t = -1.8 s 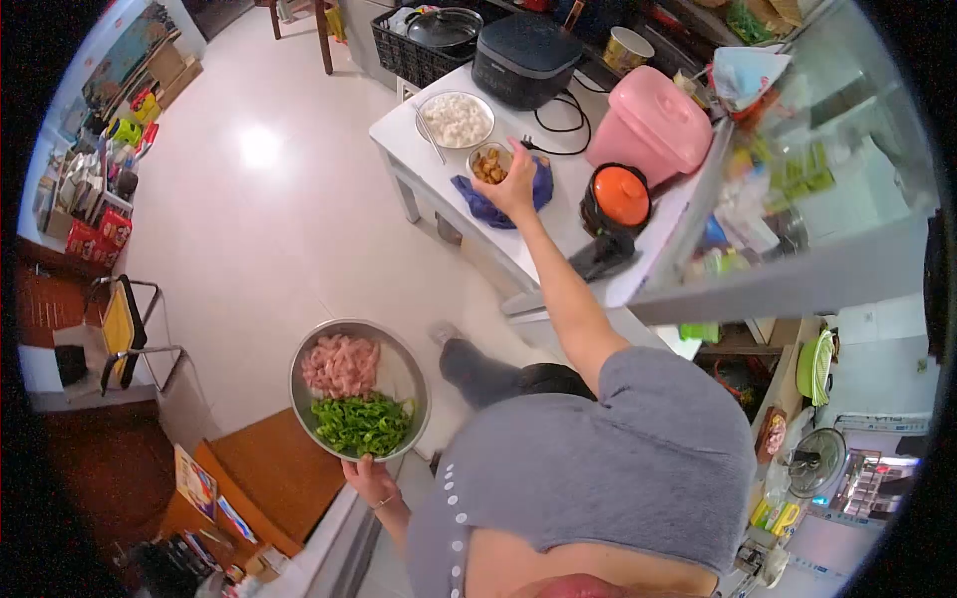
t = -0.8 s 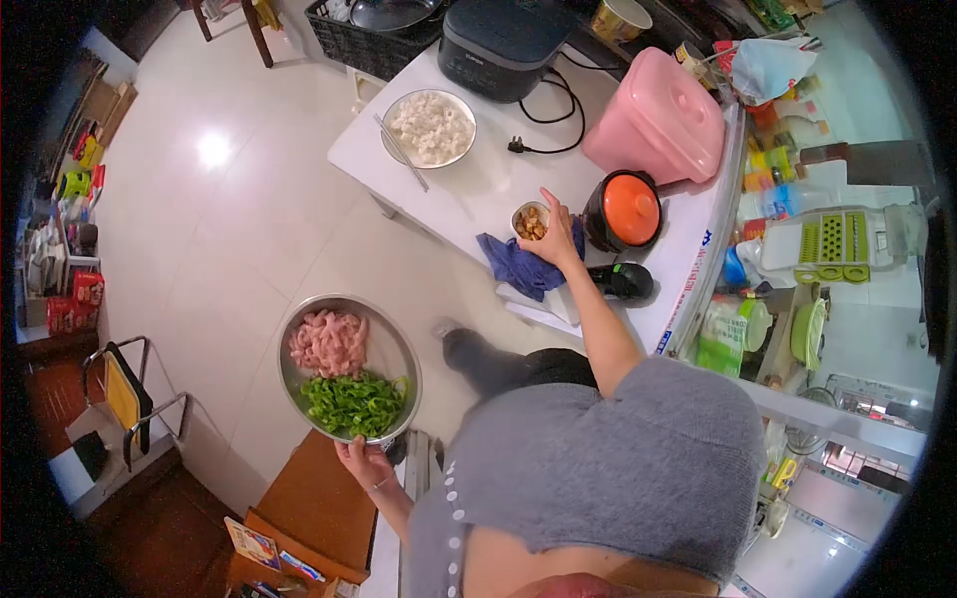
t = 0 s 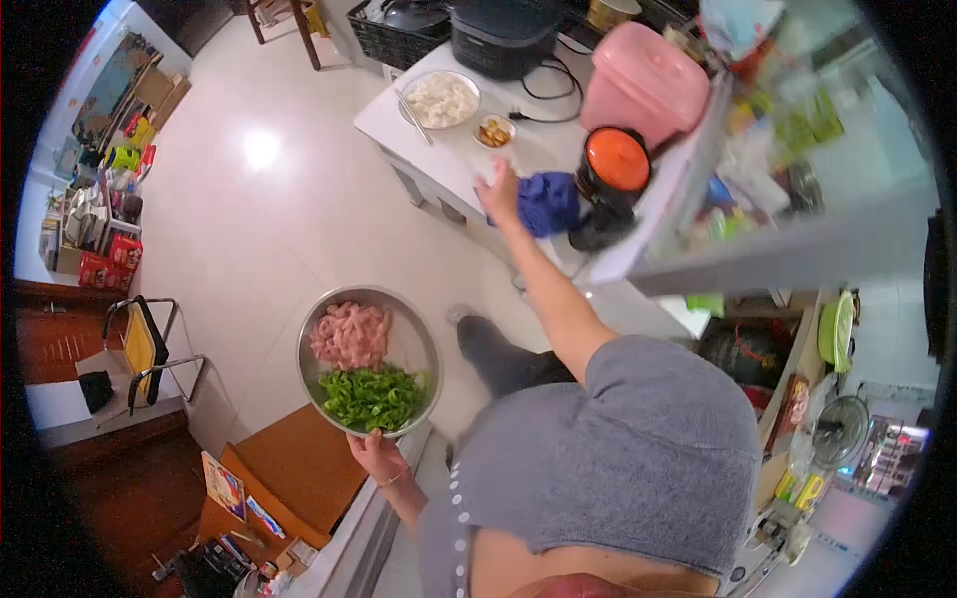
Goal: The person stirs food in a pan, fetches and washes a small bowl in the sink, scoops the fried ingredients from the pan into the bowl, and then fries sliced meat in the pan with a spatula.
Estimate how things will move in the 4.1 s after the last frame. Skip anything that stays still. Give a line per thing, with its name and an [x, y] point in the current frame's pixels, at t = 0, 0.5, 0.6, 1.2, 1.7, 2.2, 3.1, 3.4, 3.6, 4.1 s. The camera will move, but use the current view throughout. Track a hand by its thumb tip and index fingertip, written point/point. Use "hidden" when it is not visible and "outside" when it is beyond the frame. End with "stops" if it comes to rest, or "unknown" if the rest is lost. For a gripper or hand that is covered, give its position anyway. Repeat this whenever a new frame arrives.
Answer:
round steel dish with chopped green peppers: [369, 362] [427, 423] [458, 425] [719, 304] [738, 256] [755, 189] [762, 191] [757, 191] stops
metal spatula with wooden handle: hidden [790, 220] [790, 220] [790, 220] [779, 205] [803, 199] [804, 230] [794, 227] [789, 225] [786, 220]
pile of thin meat strips: [350, 335] [423, 392] [461, 392] [728, 283] [743, 239] [760, 178] [763, 179] stops
left hand: [376, 432]/[353, 411] [399, 482]/[380, 454] [416, 483]/[400, 452] [688, 339]/[682, 310] [722, 279]/[711, 256] [735, 194]/[731, 186] [749, 196]/[744, 188] [744, 196]/[740, 186] stops
right hand: [471, 185]/[490, 162] [497, 411]/[499, 409] [531, 416]/[534, 411] [790, 256]/[796, 257] [779, 229]/[785, 234] [794, 233]/[795, 242] [806, 271]/[809, 260] [794, 270]/[800, 257] [787, 266]/[794, 253] [782, 256]/[790, 247]

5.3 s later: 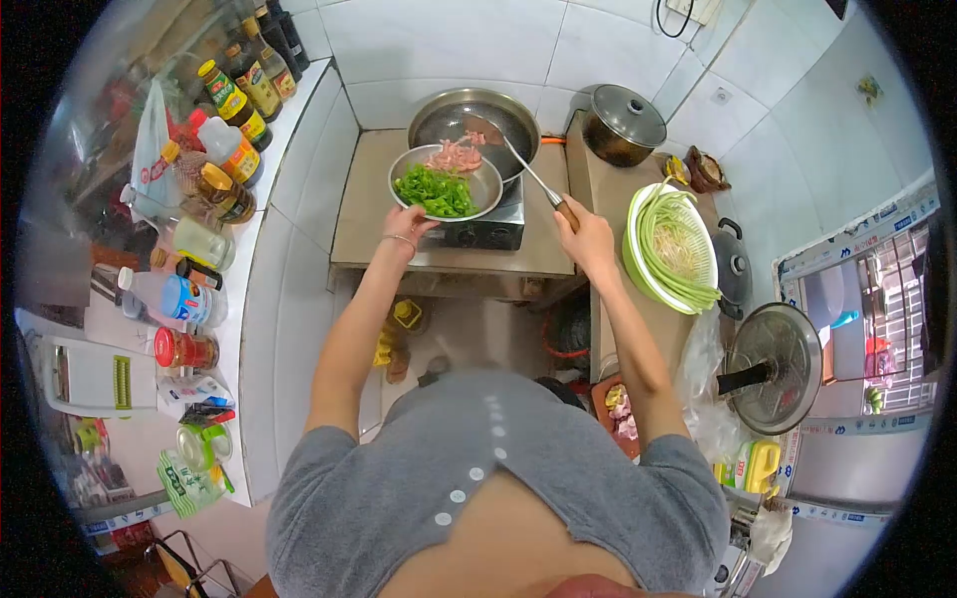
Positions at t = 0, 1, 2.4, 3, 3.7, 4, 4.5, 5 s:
round steel dish with chopped green peppers: [444, 182] [446, 180] [432, 182] [430, 195] [642, 414] [662, 517] [674, 532] hidden
metal spatula with wooden handle: [532, 173] [505, 180] [506, 194] [514, 173] [522, 193] [567, 250] [584, 219] [503, 178]
pile of thin meat strips: [456, 154] [438, 153] [472, 160] [477, 160] [477, 160] [477, 160] [477, 160] [466, 164]
left hand: [422, 210]/[418, 199] [422, 209]/[420, 198] [412, 205]/[406, 194] [404, 227]/[401, 214] [575, 410]/[589, 398] [637, 509]/[647, 495] [627, 504]/[645, 497] [457, 304]/[448, 293]
right hand: [560, 216]/[566, 198] [538, 218]/[543, 198] [532, 231]/[539, 212] [530, 202]/[541, 204] [509, 230]/[525, 233] [562, 288]/[567, 287] [590, 260]/[596, 265] [530, 203]/[537, 195]

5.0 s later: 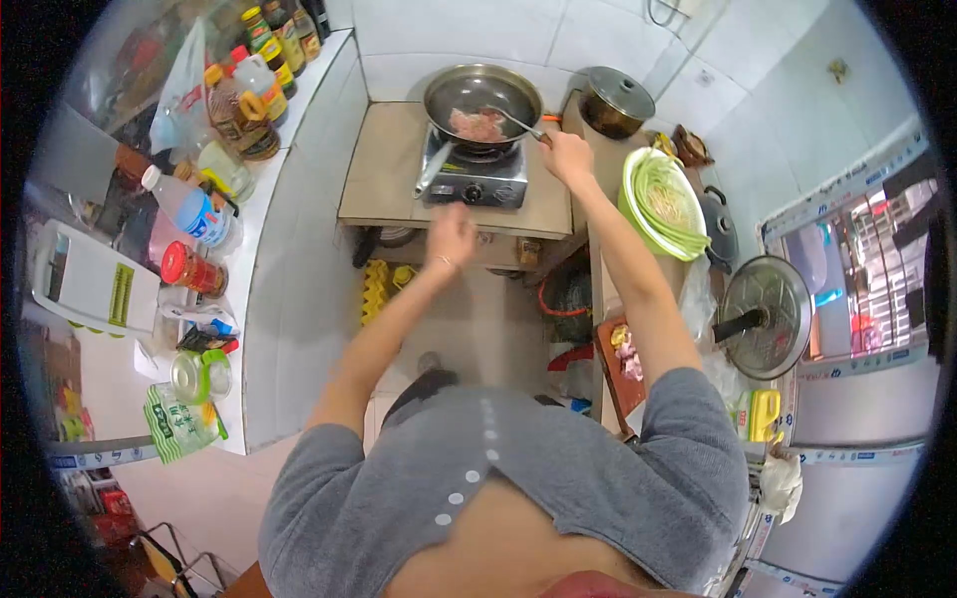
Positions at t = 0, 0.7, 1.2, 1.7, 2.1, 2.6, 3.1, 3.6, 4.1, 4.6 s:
metal spatula with wooden handle: [519, 124] [500, 120] [493, 121] [508, 119] [517, 136] [504, 96] [515, 123] [498, 107] [492, 131] [502, 139]
frying pan with silver handle: [483, 105] [476, 104] [472, 106] [457, 108] [466, 107] [476, 105] stops
left hand: [477, 229]/[468, 221] [452, 173]/[452, 178] [451, 181]/[435, 186] [505, 204]/[488, 175] [467, 209]/[438, 188] [452, 200]/[420, 190] [468, 194]/[437, 176] [484, 295]/[479, 280] [406, 378]/[405, 373] [370, 467]/[372, 465]
right hand: [542, 146]/[548, 140] [506, 128]/[514, 129] [509, 128]/[515, 121] [527, 139]/[532, 126] [531, 146]/[533, 132] [507, 107]/[514, 105] [534, 133]/[537, 123] [507, 124]/[511, 116] [501, 173]/[503, 145] [476, 216]/[479, 223]

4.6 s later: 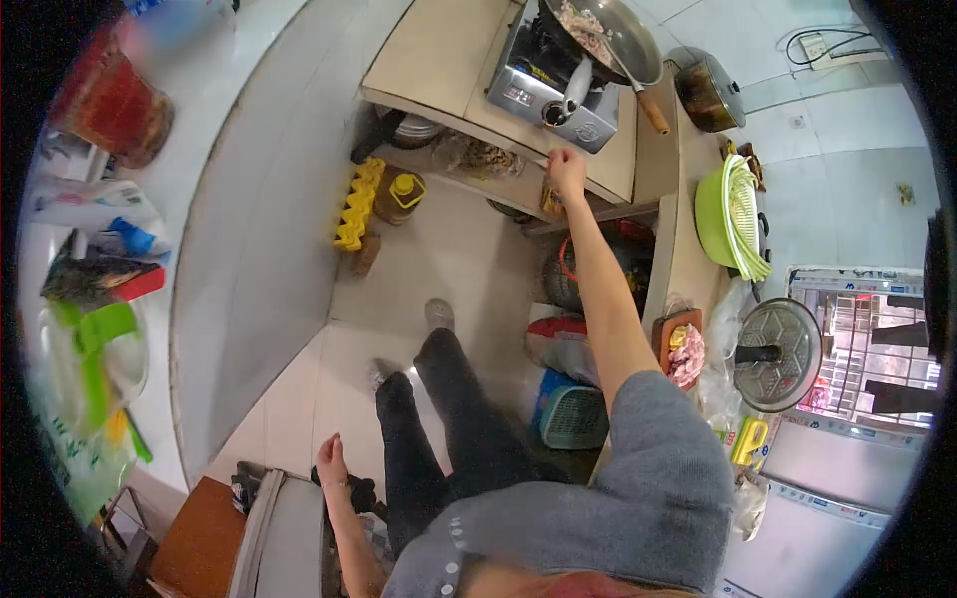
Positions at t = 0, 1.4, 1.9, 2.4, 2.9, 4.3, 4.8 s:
metal spatula with wooden handle: [627, 75] [627, 75] [627, 75] [627, 75] [627, 75] [633, 53] [678, 37]
frying pan with silver handle: [603, 30] [603, 30] [603, 30] [603, 30] [603, 30] [613, 23] [621, 22]
left hand: [338, 440]/[338, 435] [346, 448]/[345, 444] [460, 303]/[438, 258] [743, 266]/[768, 224] [697, 205]/[717, 169] [577, 111]/[553, 79] [586, 101]/[562, 80]
right hand: [553, 145]/[551, 153] [561, 116]/[549, 137] [497, 235]/[472, 214] [523, 235]/[486, 209] [604, 217]/[582, 195] [688, 53]/[678, 60] [728, 9]/[725, 20]

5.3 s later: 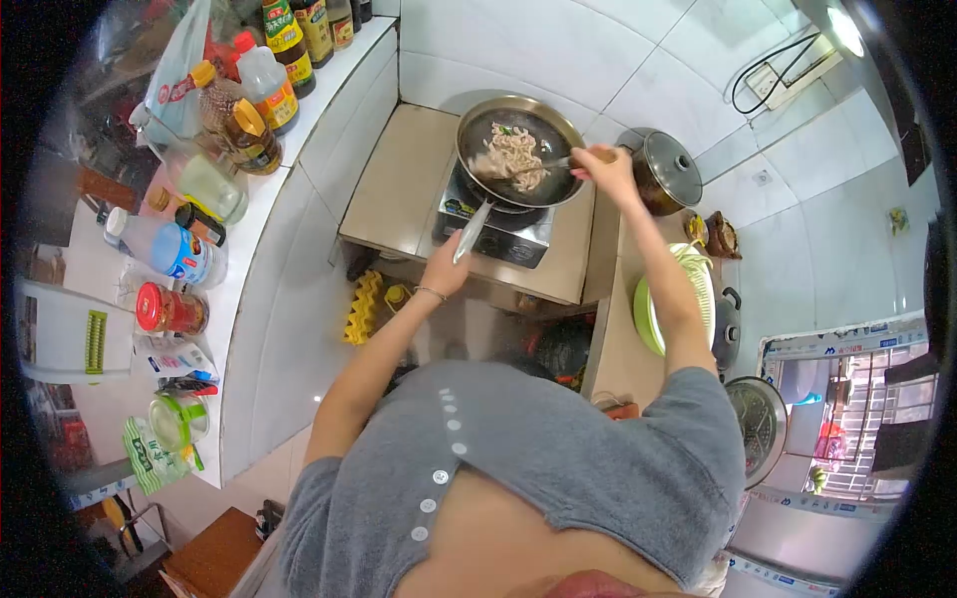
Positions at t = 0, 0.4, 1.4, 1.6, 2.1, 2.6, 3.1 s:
metal spatula with wooden handle: [541, 166] [583, 159] [548, 120] [537, 141] [552, 171] [556, 171] [556, 189]
pile of thin meat strips: [508, 155] [514, 155] [496, 135] [493, 161] [520, 173] [513, 157] [514, 152]
left hand: [467, 253]/[459, 229] [468, 255]/[459, 230] [463, 251]/[454, 231] [450, 242]/[448, 251] [389, 284]/[398, 287] [463, 231]/[472, 245] [458, 228]/[461, 236]
right hand: [578, 149]/[584, 151] [603, 126]/[608, 138] [580, 122]/[580, 115] [573, 154]/[564, 140] [583, 203]/[572, 194] [575, 200]/[570, 182] [585, 203]/[584, 196]

